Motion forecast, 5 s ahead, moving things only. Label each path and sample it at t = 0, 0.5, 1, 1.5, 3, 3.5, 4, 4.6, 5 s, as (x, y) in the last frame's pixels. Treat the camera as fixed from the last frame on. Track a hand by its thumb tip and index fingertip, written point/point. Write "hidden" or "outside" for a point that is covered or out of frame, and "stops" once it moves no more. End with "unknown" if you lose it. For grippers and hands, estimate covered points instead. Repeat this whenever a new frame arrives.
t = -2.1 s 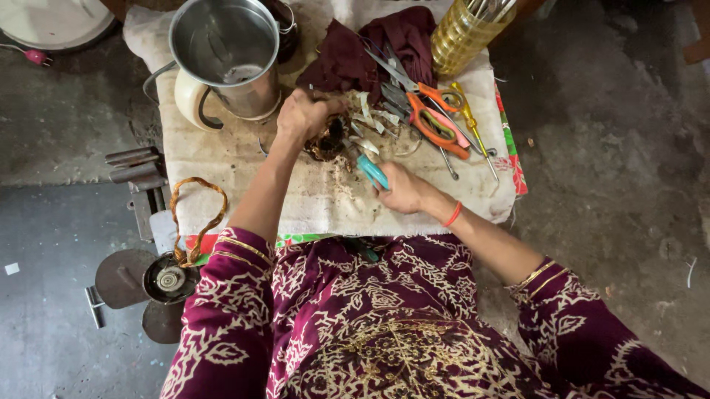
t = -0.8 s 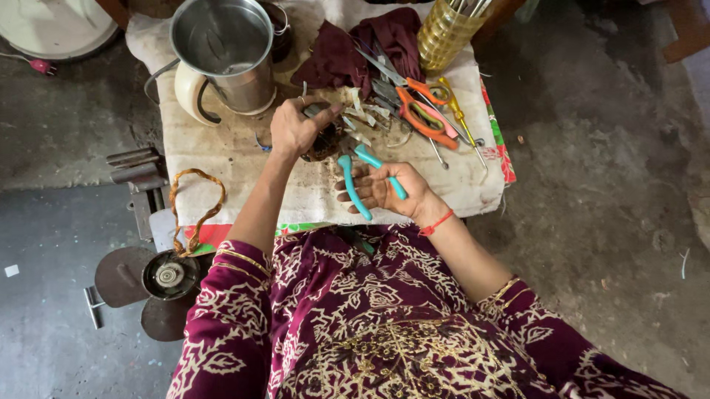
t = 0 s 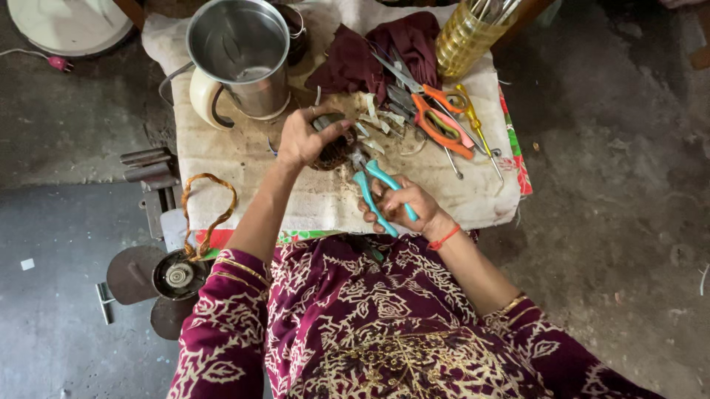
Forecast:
teal-handled pliers: (373, 184) (381, 170) (389, 140) (376, 149) (373, 160) (373, 153) (370, 154) (379, 158) (380, 164)
motor stator with copper windings: (332, 142) (340, 135) (336, 132) (337, 130) (342, 132) (341, 130) (338, 131) stops
left hand: (346, 128)/(339, 116) (349, 111)/(328, 108) (339, 112)/(335, 97) (343, 100)/(306, 114) (355, 105)/(342, 96) (356, 112)/(340, 100) (352, 114)/(339, 102) (350, 112)/(340, 101) (346, 104)/(336, 97)
right hand: (390, 205)/(382, 195) (392, 188)/(383, 181) (403, 170)/(399, 161) (386, 180)/(392, 160) (376, 184)/(382, 169) (371, 175)/(382, 157) (398, 171)/(394, 170) (393, 183)/(381, 173) (409, 189)/(400, 168)

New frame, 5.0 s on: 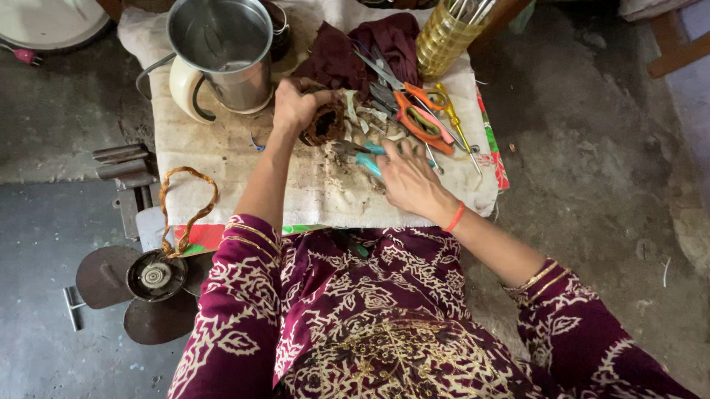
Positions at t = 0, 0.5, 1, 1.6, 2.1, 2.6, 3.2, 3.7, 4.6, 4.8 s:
teal-handled pliers: (368, 156) (360, 142) (361, 143) (360, 154) (368, 161) (380, 160) (359, 154) (352, 151) (346, 151) (374, 157)
left hand: (335, 95)/(325, 89) (343, 98)/(326, 89) (340, 99)/(327, 89) (329, 89)/(331, 85) (336, 96)/(331, 92) (331, 90)/(309, 90) (329, 93)/(310, 90) (327, 95)/(316, 91) (315, 93)/(318, 90) (310, 89)/(308, 94)
right hand: (397, 181)/(388, 161) (369, 162)/(378, 149) (379, 162)/(381, 147) (377, 182)/(375, 180) (375, 185)/(364, 175) (392, 180)/(393, 172) (365, 185)/(367, 169) (347, 174)/(363, 170) (363, 169)/(365, 167) (391, 166)/(390, 166)

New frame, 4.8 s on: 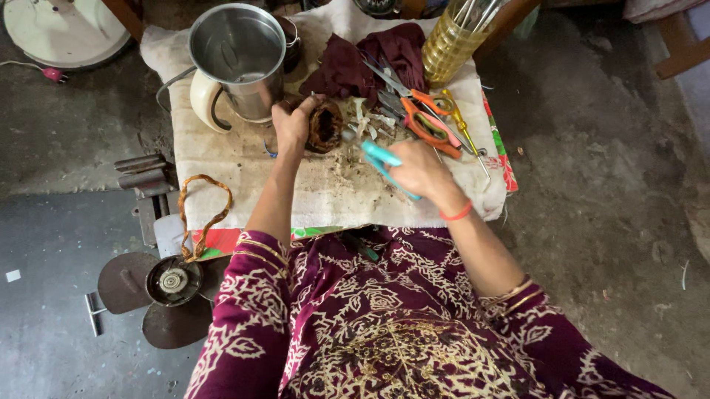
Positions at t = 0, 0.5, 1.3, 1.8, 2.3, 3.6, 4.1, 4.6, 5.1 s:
teal-handled pliers: (379, 160) (408, 139) stops
motor stator with copper windings: (323, 125) (332, 127) (333, 124) (341, 102) (339, 124) (337, 116) (330, 122) (337, 122) (337, 124)
green-backed sandpaper strip: (365, 249) (365, 249) (365, 249) (365, 249) (358, 241) (405, 103) stops
left hand: (317, 96)/(315, 101) (326, 94)/(307, 97) (329, 95)/(311, 99) (332, 65)/(308, 66) (340, 95)/(332, 66) (358, 87)/(337, 89) (324, 86)/(317, 89) (336, 82)/(320, 84) (337, 88)/(321, 88)
right hand: (398, 168)/(397, 169) (347, 137)/(341, 114) (343, 136)/(343, 115) (340, 123)/(344, 101) (370, 262)/(356, 232) (374, 156)/(395, 139) (375, 156)/(394, 142) (357, 140)/(378, 116) (338, 139)/(356, 101)

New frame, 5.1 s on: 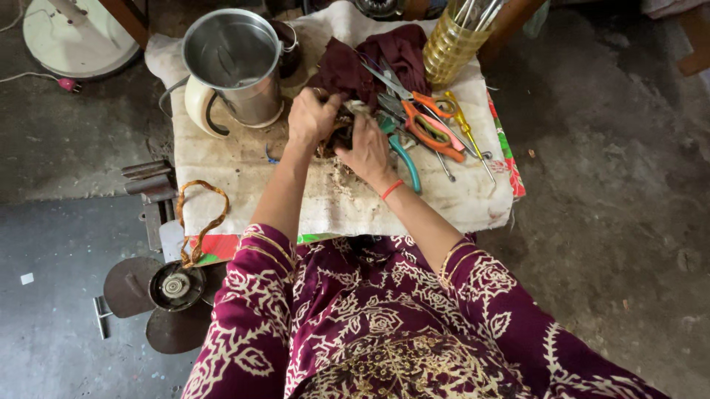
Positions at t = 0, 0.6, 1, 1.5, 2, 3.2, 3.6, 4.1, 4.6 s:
motor stator with copper windings: (337, 132) (338, 133) (335, 134) (327, 130) (337, 136) (330, 132) (333, 133) (329, 131) (321, 128)
left hand: (337, 96)/(322, 95) (342, 97)/(332, 98) (335, 95)/(331, 98) (316, 91)/(306, 95) (330, 95)/(323, 99) (326, 95)/(328, 93) (331, 99)/(329, 99) (325, 98)/(325, 97) (306, 96)/(316, 98)
right hand: (338, 146)/(356, 108) (349, 132)/(356, 110) (345, 150)/(356, 134) (340, 154)/(342, 139) (330, 167)/(353, 130) (341, 173)/(349, 137) (338, 175)/(342, 141) (336, 164)/(330, 134) (371, 167)/(386, 139)

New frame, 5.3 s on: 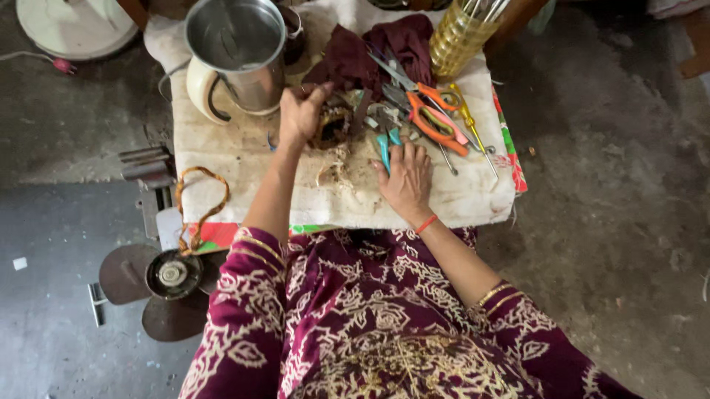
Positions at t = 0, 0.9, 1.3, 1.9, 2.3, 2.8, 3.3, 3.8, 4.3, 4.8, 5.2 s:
teal-handled pliers: (389, 142) (400, 170) (390, 164) (388, 161) (380, 162) (374, 163) (397, 170) (389, 164) (386, 167) (375, 168) (371, 175)
motor stator with copper windings: (331, 124) (337, 129) (338, 134) (337, 136) (339, 135) (339, 134) (327, 135) (324, 136) (323, 140) (322, 142) (339, 147)
left hand: (324, 90)/(320, 94) (352, 102)/(330, 85) (349, 102)/(325, 82) (348, 105)/(324, 88) (352, 112)/(338, 103) (347, 104)/(329, 98) (351, 118)/(340, 108) (322, 96)/(331, 91) (344, 120)/(333, 114) (349, 129)/(335, 110) (366, 130)/(345, 107)
right hand: (376, 165)/(395, 153) (393, 181)/(384, 172) (399, 188)/(402, 176) (397, 187)/(396, 174) (394, 186)/(396, 182) (394, 190)/(392, 186) (404, 185)/(383, 176) (401, 177)/(378, 170) (399, 177)/(375, 170) (397, 184)/(392, 187) (394, 196)/(397, 192)

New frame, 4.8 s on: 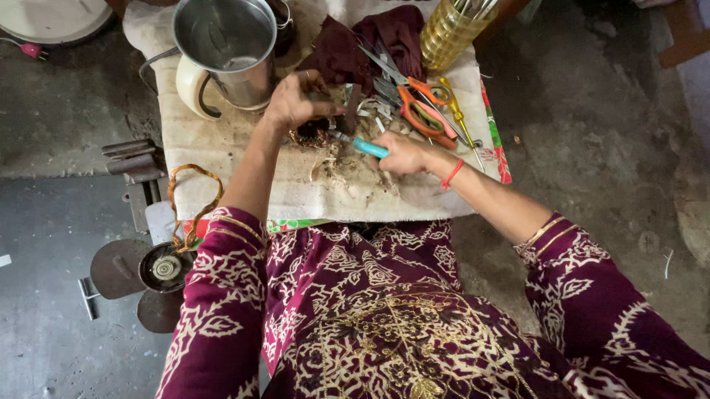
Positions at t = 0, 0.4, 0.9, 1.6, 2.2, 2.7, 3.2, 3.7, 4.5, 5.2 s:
teal-handled pliers: (367, 146) (361, 153) (358, 155) (383, 147) (381, 147) (380, 135) (385, 142) (386, 147) (361, 140) (375, 139)
motor stator with copper windings: (313, 124) (330, 130) (333, 126) (319, 123) (315, 124) (320, 125) (326, 129) (337, 126) (331, 122) (327, 123)
left hand: (340, 111)/(326, 92) (357, 113)/(336, 89) (353, 111)/(327, 88) (322, 95)/(312, 91) (323, 104)/(320, 91) (337, 102)/(330, 93) (351, 115)/(340, 103) (366, 116)/(350, 99) (331, 94)/(306, 96) (327, 95)/(299, 99)
right hand: (387, 169)/(382, 171) (385, 180)/(387, 176) (377, 182)/(380, 180) (390, 173)/(381, 158) (389, 169)/(374, 158) (395, 157)/(396, 147) (394, 160)/(387, 154) (395, 165)/(392, 164) (371, 172)/(375, 171) (394, 168)/(390, 145)

